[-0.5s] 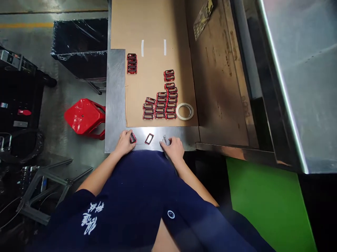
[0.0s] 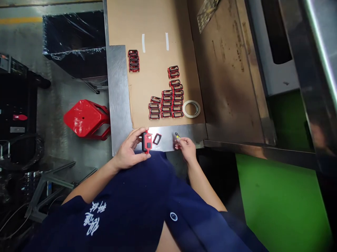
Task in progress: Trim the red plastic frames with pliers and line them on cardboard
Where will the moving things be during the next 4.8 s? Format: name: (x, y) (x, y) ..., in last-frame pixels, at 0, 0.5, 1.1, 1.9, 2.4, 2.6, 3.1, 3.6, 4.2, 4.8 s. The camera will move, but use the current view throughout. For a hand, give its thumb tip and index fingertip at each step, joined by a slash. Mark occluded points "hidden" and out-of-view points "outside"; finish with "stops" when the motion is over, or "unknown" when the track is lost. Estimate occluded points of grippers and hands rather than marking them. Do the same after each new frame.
small yellow-handled pliers: (177, 137) (140, 154) (150, 139) (150, 155) (150, 155) (150, 155) (149, 155) (165, 141) (185, 143) (179, 139)
red and black plastic frame: (147, 141) (140, 136) (145, 146) (145, 151) (145, 151) (145, 151) (145, 152) (143, 142) (134, 70) (135, 73)
left hand: (149, 155)/(146, 129) (139, 132)/(145, 135) (145, 157)/(146, 132) (148, 166)/(148, 134) (147, 166)/(147, 134) (147, 168)/(148, 134) (145, 169)/(145, 135) (144, 150)/(142, 126) (152, 65)/(143, 69) (155, 144)/(160, 132)
right hand: (177, 138)/(179, 140) (148, 161)/(143, 154) (157, 144)/(151, 145) (153, 167)/(150, 164) (153, 166)/(149, 163) (153, 166)/(149, 163) (153, 166)/(148, 163) (166, 149)/(167, 142) (186, 147)/(183, 147) (177, 143)/(176, 144)

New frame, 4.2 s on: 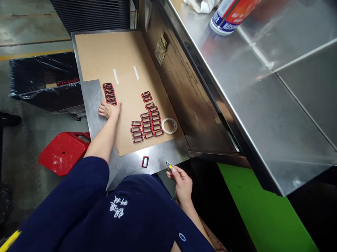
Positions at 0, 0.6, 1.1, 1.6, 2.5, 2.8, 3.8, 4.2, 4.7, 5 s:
small yellow-handled pliers: (170, 166) (162, 164) (151, 198) (149, 199) (148, 202) (149, 188) (162, 153) (162, 153) (162, 152) (160, 160)
red and black plastic frame: (145, 162) (142, 162) (137, 196) (135, 197) (136, 196) (133, 190) (124, 136) (113, 107) stops
red and black plastic frame: (138, 140) (138, 140) (138, 140) (138, 140) (138, 140) (138, 140) (138, 140) (138, 140) (139, 139) (135, 151)
left hand: (126, 98)/(120, 102) (145, 169)/(147, 155) (144, 207)/(143, 178) (143, 207)/(141, 177) (143, 210)/(141, 177) (139, 206)/(133, 175) (130, 139)/(121, 130) (119, 106)/(106, 105) (139, 147)/(139, 143) (135, 151)/(137, 151)
right hand: (172, 168)/(171, 166) (163, 168)/(163, 168) (150, 204)/(147, 204) (148, 207)/(145, 205) (147, 211)/(143, 209) (153, 194)/(152, 188) (161, 154)/(163, 151) (161, 154)/(163, 151) (162, 154)/(163, 151) (162, 163)/(160, 159)

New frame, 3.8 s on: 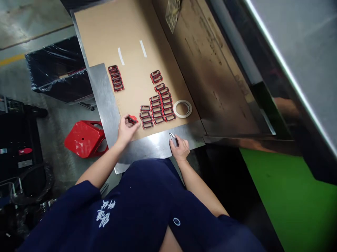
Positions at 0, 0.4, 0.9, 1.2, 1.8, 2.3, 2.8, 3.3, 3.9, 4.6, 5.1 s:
small yellow-handled pliers: (173, 138) (173, 137) (173, 137) (171, 144) (154, 157) (159, 177) (155, 179) (156, 179) (154, 180) (172, 144) (172, 142)
red and black plastic frame: (132, 120) (119, 92) stops
red and black plastic frame: (147, 125) (147, 125) (148, 123) (144, 135) (149, 167) (143, 175) (142, 174) (143, 173) (143, 172) (128, 160) (120, 97)
left hand: (139, 123)/(129, 115) (125, 89)/(113, 90) (148, 131)/(149, 128) (144, 135)/(146, 135) (151, 183)/(150, 152) (148, 185)/(144, 158) (148, 184)/(143, 157) (148, 187)/(144, 157) (146, 187)/(143, 156) (129, 172)/(128, 147) (126, 97)/(117, 96)
right hand: (172, 139)/(175, 135) (173, 138)/(175, 135) (173, 138)/(175, 135) (173, 146)/(171, 143) (158, 160)/(154, 153) (162, 183)/(159, 182) (152, 187)/(151, 186) (154, 186)/(151, 183) (154, 186)/(150, 184) (171, 145)/(173, 143) (172, 141)/(173, 140)

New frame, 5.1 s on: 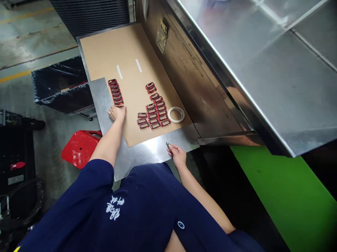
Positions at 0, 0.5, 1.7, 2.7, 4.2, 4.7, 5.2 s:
small yellow-handled pliers: (169, 146) (168, 145) (143, 178) (156, 179) (153, 180) (166, 151) (168, 147)
red and black plastic frame: (144, 125) (145, 125) (144, 162) (140, 174) (141, 171) (129, 163) (122, 114)
left hand: (125, 106)/(117, 105) (147, 131)/(147, 128) (141, 158)/(150, 158) (151, 189)/(147, 159) (149, 191)/(143, 157) (134, 181)/(128, 153) (128, 113)/(121, 113)
right hand: (169, 145)/(170, 145) (169, 144)/(170, 145) (146, 180)/(143, 174) (154, 187)/(153, 185) (154, 185)/(150, 184) (166, 153)/(167, 150) (168, 145)/(169, 147)

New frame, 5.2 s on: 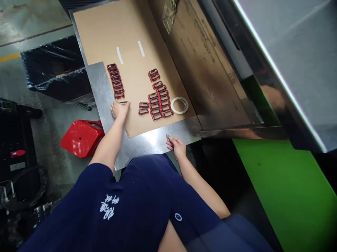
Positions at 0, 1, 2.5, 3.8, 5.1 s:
small yellow-handled pliers: (168, 139) (164, 149) (160, 168) (158, 168) (178, 133)
red and black plastic frame: (143, 111) (147, 143) (145, 161) (148, 162) (125, 107)
left hand: (128, 102)/(121, 103) (147, 142)/(146, 132) (150, 173)/(148, 150) (150, 176)/(147, 149) (140, 110)/(135, 100)
right hand: (169, 137)/(169, 139) (167, 151)/(163, 146) (157, 174)/(157, 173) (160, 175)/(155, 174) (176, 134)/(179, 130)

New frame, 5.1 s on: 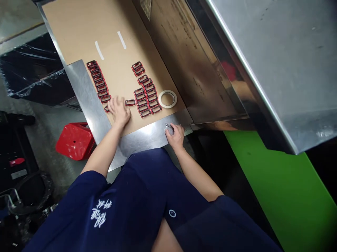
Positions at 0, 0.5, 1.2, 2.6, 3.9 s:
small yellow-handled pliers: (170, 128) (168, 127) (162, 146) (156, 172) (168, 156)
red and black plastic frame: (130, 102) (133, 122) (146, 142) (141, 166) (155, 156)
left hand: (127, 108)/(121, 98) (133, 122)/(128, 116) (148, 142)/(148, 130) (148, 176)/(148, 150) (161, 171)/(155, 144)
right hand: (167, 129)/(170, 125) (168, 129)/(167, 130) (160, 148)/(160, 142) (153, 178)/(152, 177) (171, 158)/(171, 157)

